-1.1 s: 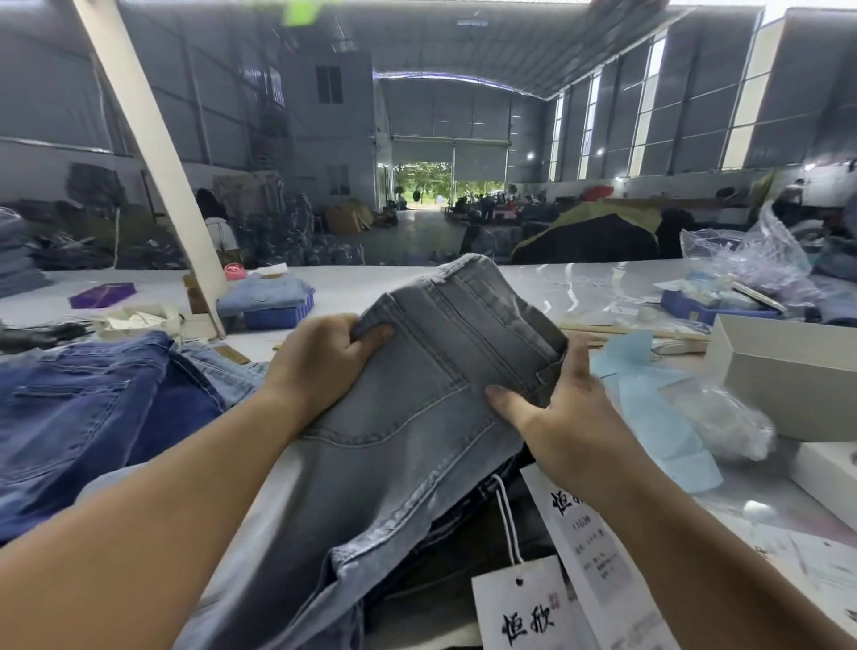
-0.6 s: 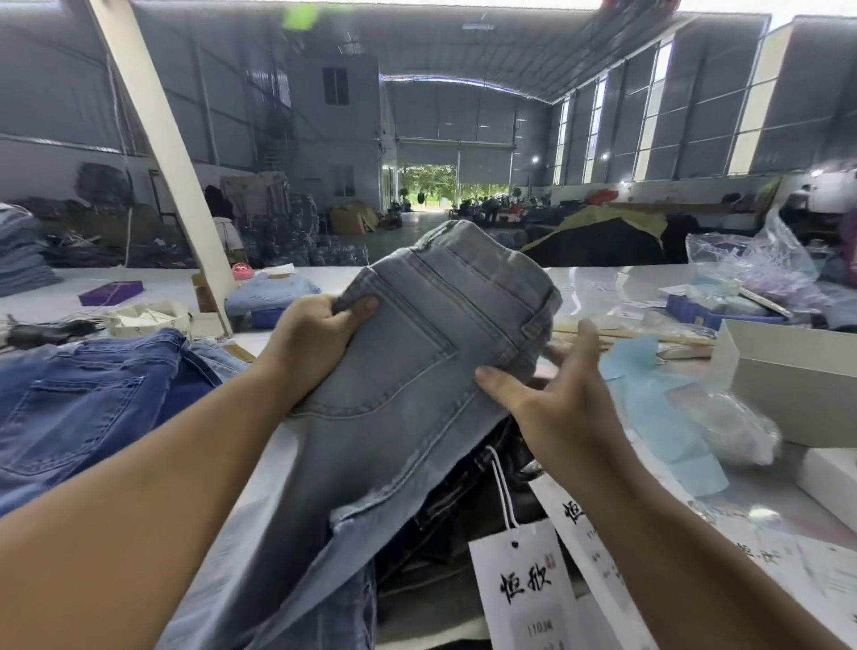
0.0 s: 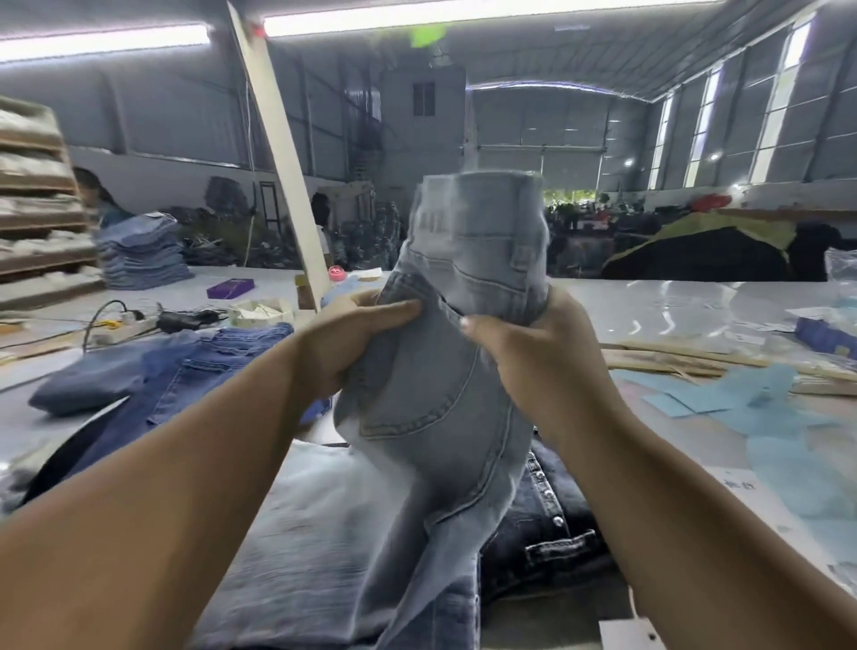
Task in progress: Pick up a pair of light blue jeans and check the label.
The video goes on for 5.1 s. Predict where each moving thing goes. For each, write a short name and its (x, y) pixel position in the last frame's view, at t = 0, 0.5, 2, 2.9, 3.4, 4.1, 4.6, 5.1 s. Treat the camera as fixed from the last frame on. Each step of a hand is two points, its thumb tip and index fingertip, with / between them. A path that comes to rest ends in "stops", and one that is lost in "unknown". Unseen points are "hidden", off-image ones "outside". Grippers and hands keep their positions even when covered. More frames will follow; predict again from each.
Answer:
light blue jeans: (422, 422) (433, 492) (309, 454) (274, 468) (205, 427) (197, 392) (145, 346) (194, 396)
left hand: (420, 310)/(430, 310) (462, 452)/(464, 429) (337, 381)/(332, 361) (297, 426)/(291, 403) (207, 363)/(191, 363) (186, 294)/(162, 292) (95, 223)/(114, 227) (217, 332)/(197, 325)
right hand: (467, 325)/(480, 297) (522, 414)/(514, 395) (392, 427)/(391, 425) (379, 423)/(371, 404) (297, 323)/(301, 355) (372, 400)/(380, 425) (141, 253)/(155, 275) (225, 374)/(232, 376)

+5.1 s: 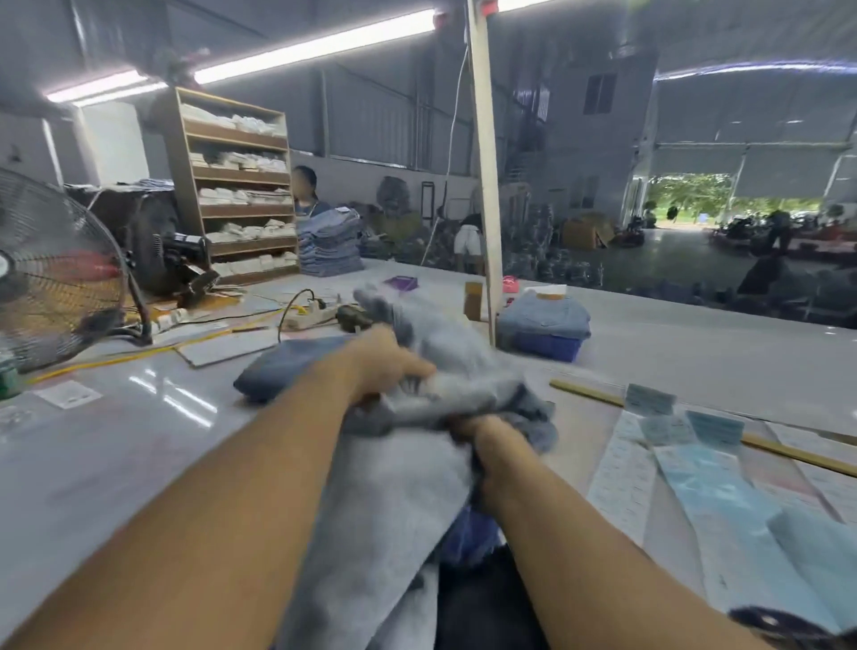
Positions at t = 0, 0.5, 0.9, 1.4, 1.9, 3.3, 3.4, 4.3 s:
light blue jeans: (402, 462) (418, 456) (390, 465) (375, 447) (398, 472) outside stops
left hand: (432, 373)/(406, 356) (429, 394)/(394, 377) (400, 392)/(373, 380) (391, 401)/(386, 356) (408, 469)/(342, 407) outside outside outside
right hand: (436, 433)/(437, 430) (444, 428)/(462, 432) (445, 398)/(445, 393) (444, 414)/(451, 409) (436, 464)/(475, 423) outside outside outside

